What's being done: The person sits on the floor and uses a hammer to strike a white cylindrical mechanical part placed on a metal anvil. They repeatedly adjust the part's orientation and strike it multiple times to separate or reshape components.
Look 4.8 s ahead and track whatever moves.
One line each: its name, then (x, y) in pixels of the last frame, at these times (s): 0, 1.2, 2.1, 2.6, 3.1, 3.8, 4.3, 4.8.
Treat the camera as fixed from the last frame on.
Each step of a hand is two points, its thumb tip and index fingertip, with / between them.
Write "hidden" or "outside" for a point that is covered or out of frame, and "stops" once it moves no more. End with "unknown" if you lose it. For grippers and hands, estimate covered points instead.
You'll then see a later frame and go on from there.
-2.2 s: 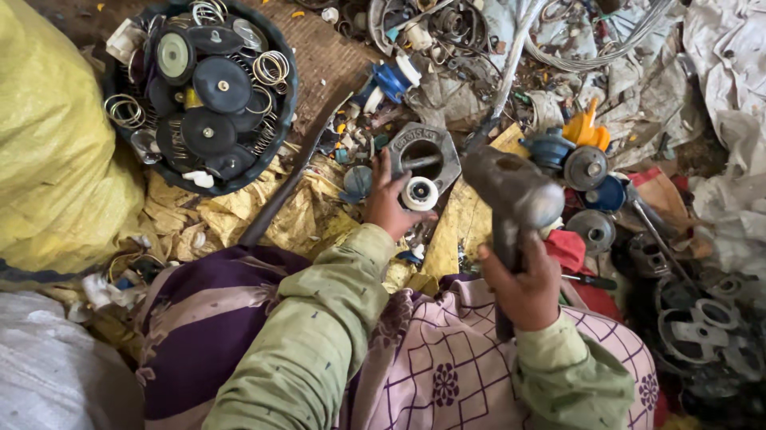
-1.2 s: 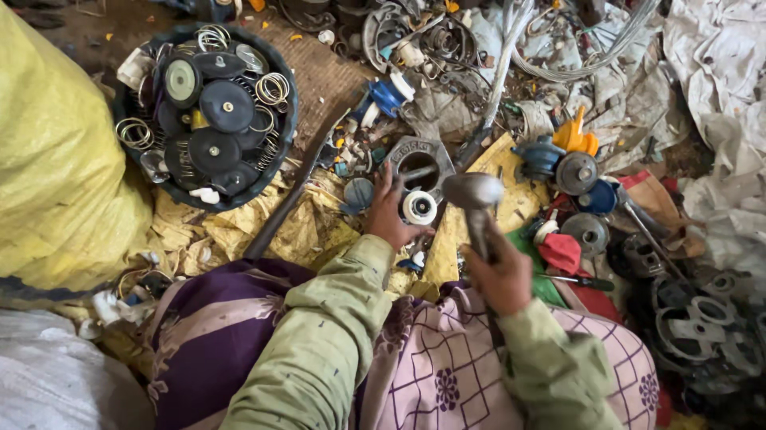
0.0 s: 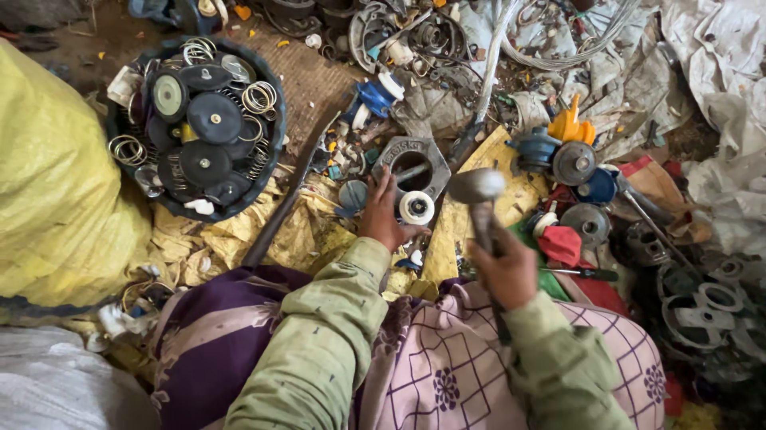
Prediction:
metal hammer: (482, 221) (463, 226) (478, 244) (477, 247) (477, 247) (483, 238) (445, 225) (508, 229)
white cylindrical mechanical part: (416, 208) hidden hidden (377, 237) (380, 240) (404, 200) stops
left hand: (429, 234)/(390, 172) (421, 218)/(389, 168) (398, 229)/(414, 192) (366, 220)/(370, 214) (372, 242)/(371, 218) (420, 222)/(398, 180) stops
right hand: (471, 246)/(487, 213) (455, 245)/(472, 212) (472, 234)/(471, 238) (471, 235)/(469, 239) (471, 234)/(469, 237) (474, 245)/(473, 235) (446, 243)/(461, 219) (473, 248)/(484, 240)

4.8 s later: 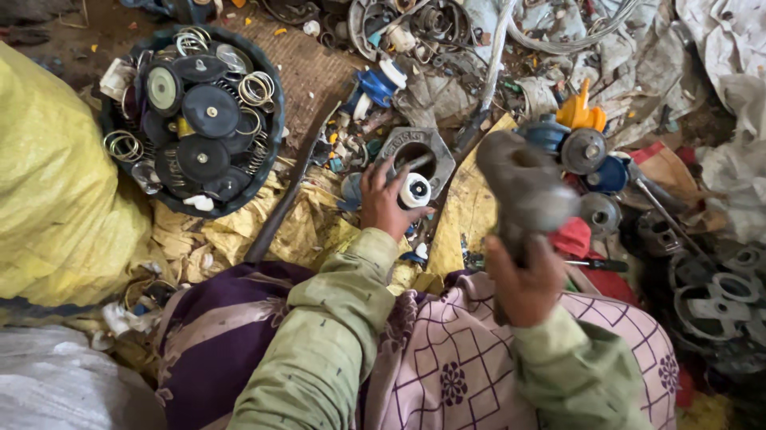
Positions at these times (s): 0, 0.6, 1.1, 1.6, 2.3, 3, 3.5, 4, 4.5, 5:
metal hammer: (519, 221) (529, 223) (489, 220) (486, 217) (455, 221) (478, 214) (472, 215) (472, 224) (444, 218) (462, 217)
white cylindrical mechanical part: (415, 190) (413, 191) (404, 192) (410, 182) (412, 190) (412, 189) (416, 189) (410, 204) (411, 199) (410, 197)
left hand: (429, 214)/(406, 168) (428, 216)/(402, 169) (405, 210)/(397, 154) (425, 206)/(404, 163) (428, 216)/(410, 168) (427, 208)/(405, 168) (435, 212)/(413, 161) (436, 225)/(401, 160) (431, 224)/(399, 155) (427, 215)/(403, 161)
right hand: (483, 241)/(495, 232) (488, 240)/(502, 222) (476, 237)/(496, 207) (475, 233)/(495, 202) (447, 238)/(463, 203) (460, 234)/(472, 223) (462, 232)/(480, 201) (462, 246)/(479, 218) (439, 236)/(450, 204) (457, 238)/(471, 205)

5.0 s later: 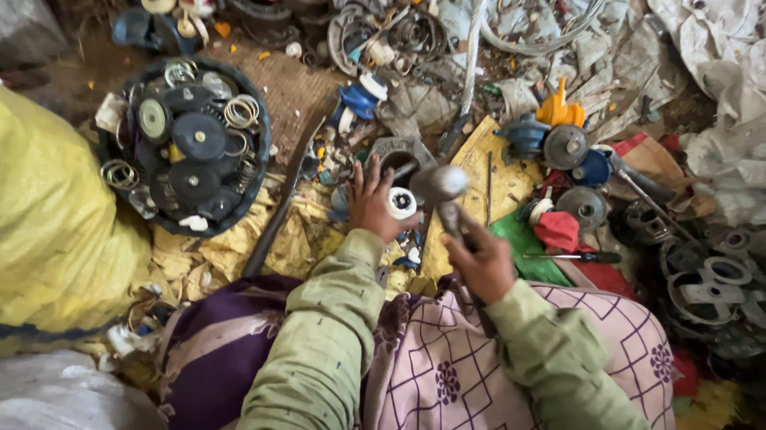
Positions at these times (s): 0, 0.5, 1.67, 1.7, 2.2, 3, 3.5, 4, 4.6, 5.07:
metal hammer: (450, 219) (437, 217) (434, 218) (437, 217) (432, 225) (449, 218) (469, 222) stops
left hand: (419, 219)/(392, 169) (419, 219)/(387, 168) (422, 221)/(380, 166) (422, 221)/(379, 165) (424, 223)/(375, 161) (418, 225)/(373, 160) (419, 228)/(399, 184) (409, 218)/(402, 178) (407, 219)/(400, 177) (385, 211)/(414, 183)
right hand: (446, 240)/(458, 206) (433, 238)/(443, 209) (431, 240)/(440, 211) (435, 240)/(445, 209) (431, 241)/(441, 214) (445, 236)/(459, 205) (459, 223)/(462, 221) (455, 225)/(460, 222) stops

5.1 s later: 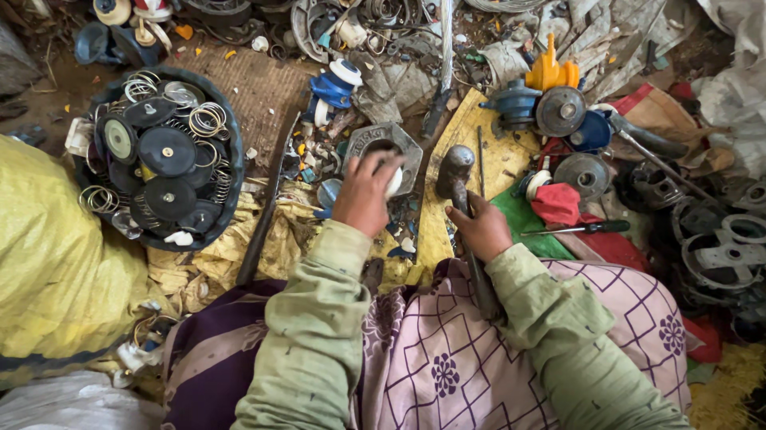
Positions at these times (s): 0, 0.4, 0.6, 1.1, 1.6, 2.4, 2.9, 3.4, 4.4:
white cylindrical mechanical part: (393, 182) (390, 193) (384, 180) (382, 183) (385, 186) (382, 172) (380, 172) (379, 174) (389, 180)
left hand: (375, 201)/(402, 168) (375, 203)/(397, 172) (392, 204)/(382, 163) (394, 203)/(373, 161) (401, 210)/(373, 167) (366, 159)/(393, 165) (363, 159)/(390, 166) (362, 155)/(392, 169) (399, 202)/(382, 161)
right hand: (447, 209)/(457, 208) (447, 210)/(457, 206) (447, 210)/(458, 209) (446, 211)/(457, 209) (447, 212)/(458, 208) (443, 214)/(455, 206) (443, 215)/(457, 206) (442, 215)/(461, 198) (436, 225)/(454, 197)

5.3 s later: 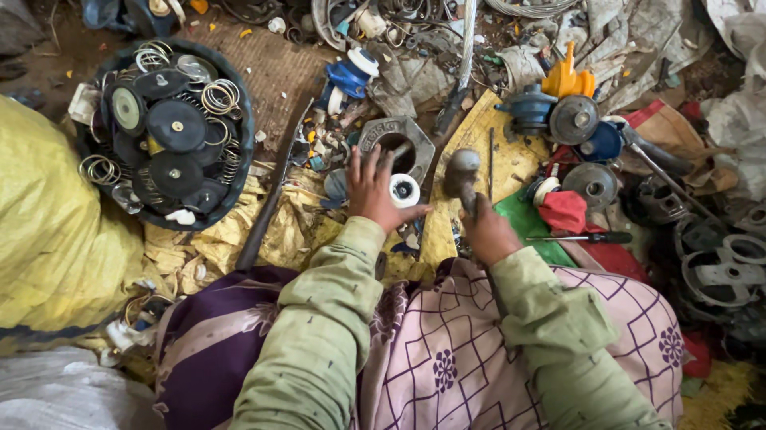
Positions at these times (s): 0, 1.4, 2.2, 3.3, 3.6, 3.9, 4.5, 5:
metal hammer: (468, 203) (490, 194) (521, 198) (495, 184) (427, 196) (463, 191) (459, 185) (431, 184)
left hand: (429, 211)/(388, 152) (422, 195)/(394, 145) stops
right hand: (462, 212)/(477, 198) (474, 225)/(493, 196) (470, 224)/(483, 204) (474, 217)/(487, 200) (423, 209)/(438, 174) (456, 218)/(470, 184) (451, 207)/(464, 179) (428, 206)/(442, 175)

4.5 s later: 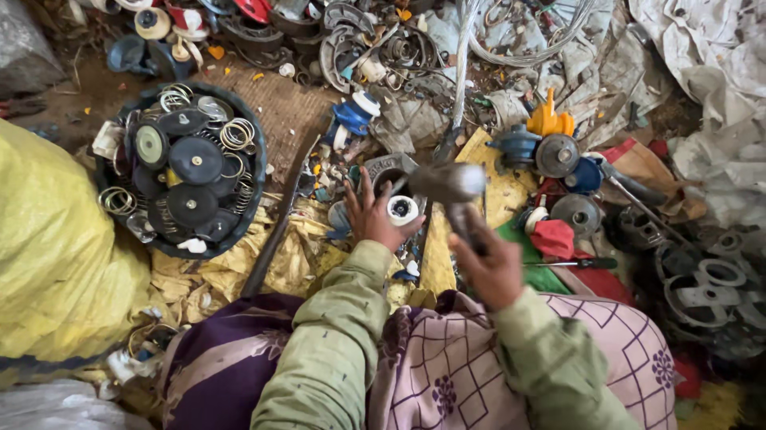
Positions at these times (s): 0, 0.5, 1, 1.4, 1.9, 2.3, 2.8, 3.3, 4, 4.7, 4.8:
metal hammer: (460, 217) (432, 216) (486, 223) (476, 227) (470, 234) stops
white cylindrical mechanical part: (402, 210) (400, 213) (405, 214) (407, 225) (398, 239) (409, 203) (387, 269) (403, 239) (397, 214) (407, 212) (404, 213)
left hand: (423, 222)/(391, 182) (421, 225)/(391, 184) (424, 227)/(403, 187) (420, 242)/(407, 207) (409, 216)/(395, 226) (398, 195)/(404, 200) (393, 249)/(373, 239) (403, 255)/(394, 226) (383, 228)/(394, 190) (400, 224)/(404, 182) (408, 239)/(396, 188)
right hand: (453, 237)/(464, 212) (430, 237)/(442, 207) (474, 242)/(486, 225) (468, 219)/(465, 222) (466, 220)/(463, 217) (464, 221)/(461, 219) (462, 223)/(462, 222) stops

